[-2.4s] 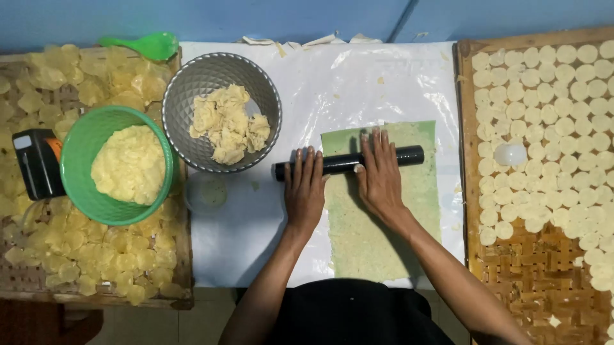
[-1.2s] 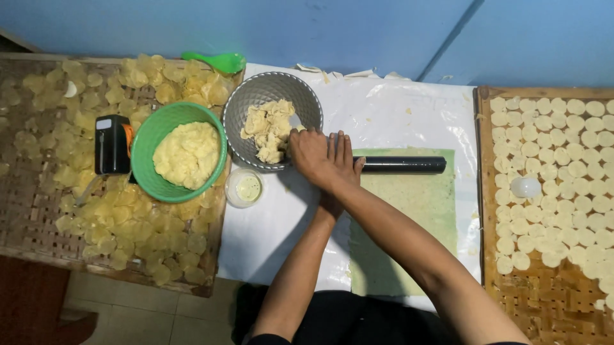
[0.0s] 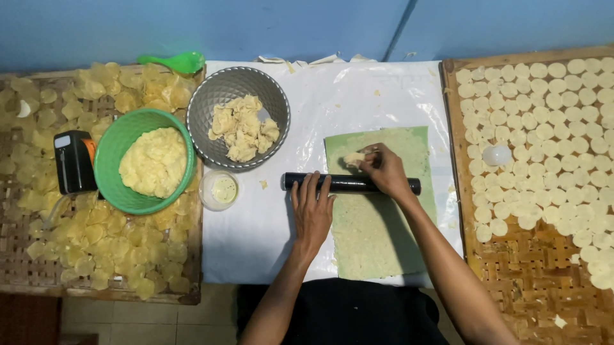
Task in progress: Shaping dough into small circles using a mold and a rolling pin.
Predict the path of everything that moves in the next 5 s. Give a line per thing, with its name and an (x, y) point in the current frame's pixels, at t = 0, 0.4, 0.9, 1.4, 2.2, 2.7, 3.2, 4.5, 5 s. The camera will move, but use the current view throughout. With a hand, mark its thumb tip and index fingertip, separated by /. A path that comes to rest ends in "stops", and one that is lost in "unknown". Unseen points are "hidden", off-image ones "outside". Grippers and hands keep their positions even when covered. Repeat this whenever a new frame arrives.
black rolling pin: (351, 184) (352, 182) (355, 173) (357, 163) (355, 148) (357, 152) (358, 131) (338, 139) (292, 176)
small wad of dough scraps: hidden hidden hidden hidden hidden hidden hidden (344, 174) (355, 153)
left hand: (334, 195)/(329, 179) (332, 195)/(330, 175) (334, 185)/(332, 166) (345, 171)/(335, 146) (341, 140)/(324, 118) (343, 153)/(327, 128) (339, 100)/(322, 81) (323, 186)/(320, 174) (289, 217)/(288, 208)
right hand: (356, 163)/(364, 150) (346, 164)/(349, 154) (372, 167)/(374, 159) (369, 156)/(371, 137) (363, 134)/(369, 112) (364, 145)/(368, 121) (365, 92)/(370, 77) (345, 177)/(346, 167) (354, 158)/(355, 149)

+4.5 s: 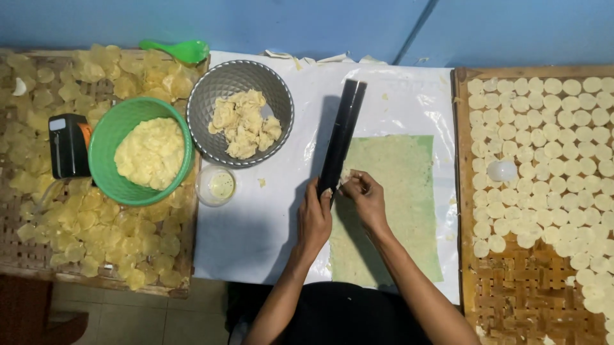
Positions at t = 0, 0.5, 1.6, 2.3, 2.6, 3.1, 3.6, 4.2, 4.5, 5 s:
black rolling pin: (341, 142) (291, 177) (339, 155) (338, 144) (340, 131) (339, 124) (339, 112) stops
small wad of dough scraps: (344, 177) (356, 156) hidden hidden hidden hidden (355, 116) (333, 127) (320, 133) (336, 137)
gray patterned bowl of dough scraps: (240, 113) (240, 113) (240, 113) (240, 113) (240, 113) (235, 98) stops
left hand: (323, 189)/(321, 176) (287, 219)/(285, 209) (325, 167)/(315, 145) (334, 160)/(320, 135) (334, 126)/(314, 106) (327, 114)/(321, 101) (320, 120)/(308, 105) stops
right hand: (345, 180)/(346, 170) (355, 161)/(356, 152) (352, 149)/(352, 127) (348, 129)/(354, 108) (343, 99)/(350, 80) (351, 65)/(356, 46) (355, 120)/(362, 115) (323, 145)/(326, 137) (321, 136)/(318, 130) (344, 141)/(340, 133)

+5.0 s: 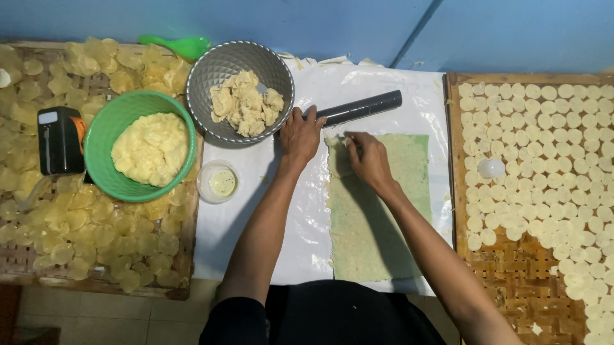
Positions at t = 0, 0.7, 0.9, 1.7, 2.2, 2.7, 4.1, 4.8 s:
black rolling pin: (340, 114) (342, 118) (350, 146) (358, 182) (353, 182) (347, 157) (330, 126) (302, 150)
small wad of dough scraps: (341, 140) (349, 184) (384, 180) (358, 193) (377, 166) (340, 111) (331, 71) (325, 132)
left hand: (325, 118)/(313, 108) (326, 139)/(314, 121) (336, 169)/(321, 151) (341, 196)/(332, 186) (338, 202)/(342, 182) (334, 151)/(309, 134) (318, 154)/(306, 130) (299, 185)/(286, 181)
right hand: (348, 144)/(345, 136) (352, 183)/(351, 175) (385, 180)/(389, 166) (361, 202)/(357, 189) (378, 168)/(377, 160) (340, 116)/(354, 103) (327, 76)/(337, 66) (327, 136)/(332, 133)

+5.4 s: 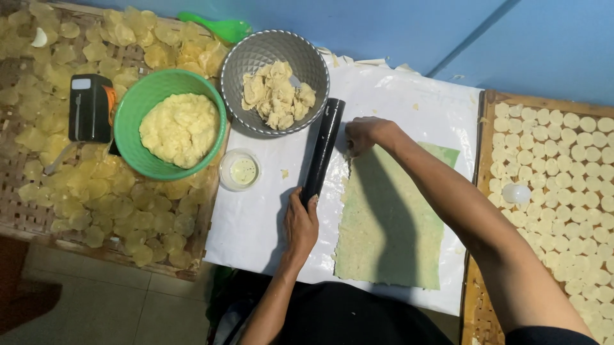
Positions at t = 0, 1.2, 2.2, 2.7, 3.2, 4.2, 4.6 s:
black rolling pin: (320, 159) (322, 156) (327, 186) (427, 247) (409, 212) (417, 214) (415, 212)
small wad of dough scraps: hidden hidden (354, 231) (427, 289) (400, 256) (404, 252) (399, 251)
left hand: (314, 197)/(303, 190) (312, 195)/(302, 188) (340, 227)/(319, 216) (435, 286)/(422, 277) (412, 251)/(400, 240) (417, 250)/(409, 243) (415, 248)/(400, 241)
right hand: (352, 158)/(355, 147) (343, 156)/(345, 155) (353, 232)/(356, 227) (423, 288)/(429, 283) (402, 260)/(408, 247) (396, 250)/(411, 242) (399, 249)/(407, 243)

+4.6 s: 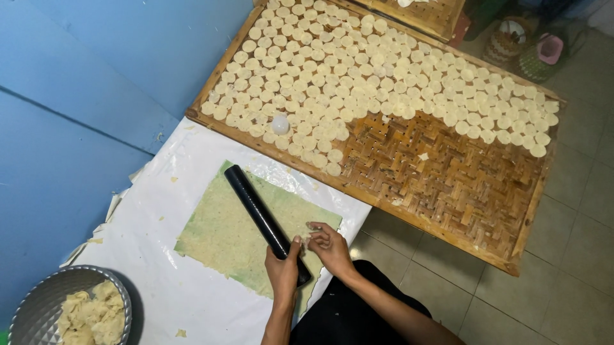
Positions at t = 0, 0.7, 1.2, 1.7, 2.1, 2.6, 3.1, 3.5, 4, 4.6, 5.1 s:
black rolling pin: (268, 225) (204, 220) (210, 224) (205, 238) (202, 259) (234, 246) (247, 245) (254, 252) (266, 257) (286, 257) (269, 229)
small wad of dough scraps: (308, 241) (339, 218) (348, 230) (351, 216) (350, 234) (278, 188) (270, 189) (274, 185) (270, 192) (270, 192) hidden
left hand: (298, 237)/(291, 244) (236, 240)/(218, 245) (239, 241)/(224, 248) (237, 257)/(221, 263) (238, 276)/(224, 287) (266, 268)/(245, 274) (277, 267)/(256, 271) (284, 273)/(265, 280) (288, 280)/(271, 288) (294, 270)/(274, 261) (278, 234)/(262, 219)
right hand: (306, 241)/(305, 230) (339, 217)/(337, 204) (348, 228)/(348, 217) (358, 215)/(358, 205) (362, 229)/(357, 225) (296, 190)/(292, 181) (287, 192)/(282, 188) (290, 181)/(282, 181) (256, 162)/(248, 162) (280, 186)/(271, 181) (288, 186)/(284, 184)

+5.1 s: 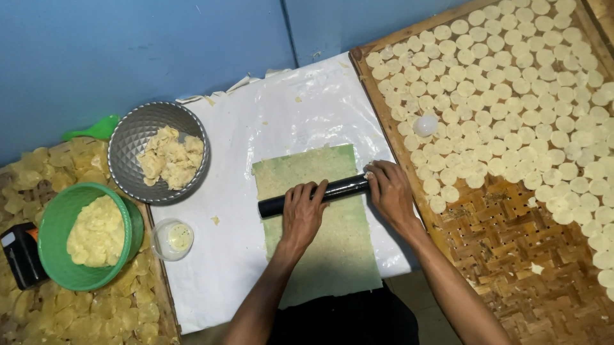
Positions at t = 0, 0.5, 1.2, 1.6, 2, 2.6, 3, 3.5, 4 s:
black rolling pin: (323, 194) (319, 181) (318, 179) (317, 168) (317, 171) (318, 195) (318, 183) (321, 204) (316, 174)
left hand: (326, 204)/(325, 182) (330, 176)/(317, 152) (325, 173)/(307, 149) (318, 143)/(297, 123) (297, 152)/(301, 161) (328, 207)/(319, 182) (332, 188)/(313, 163) (345, 235)/(322, 203) (331, 163)/(308, 141)
right hand: (370, 175)/(368, 169) (360, 156)/(363, 139) (355, 156)/(359, 134) (348, 126)/(353, 106) (352, 134)/(355, 121) (363, 191)/(367, 167) (357, 173)/(362, 150) (366, 211)/(372, 186) (349, 149)/(352, 126)

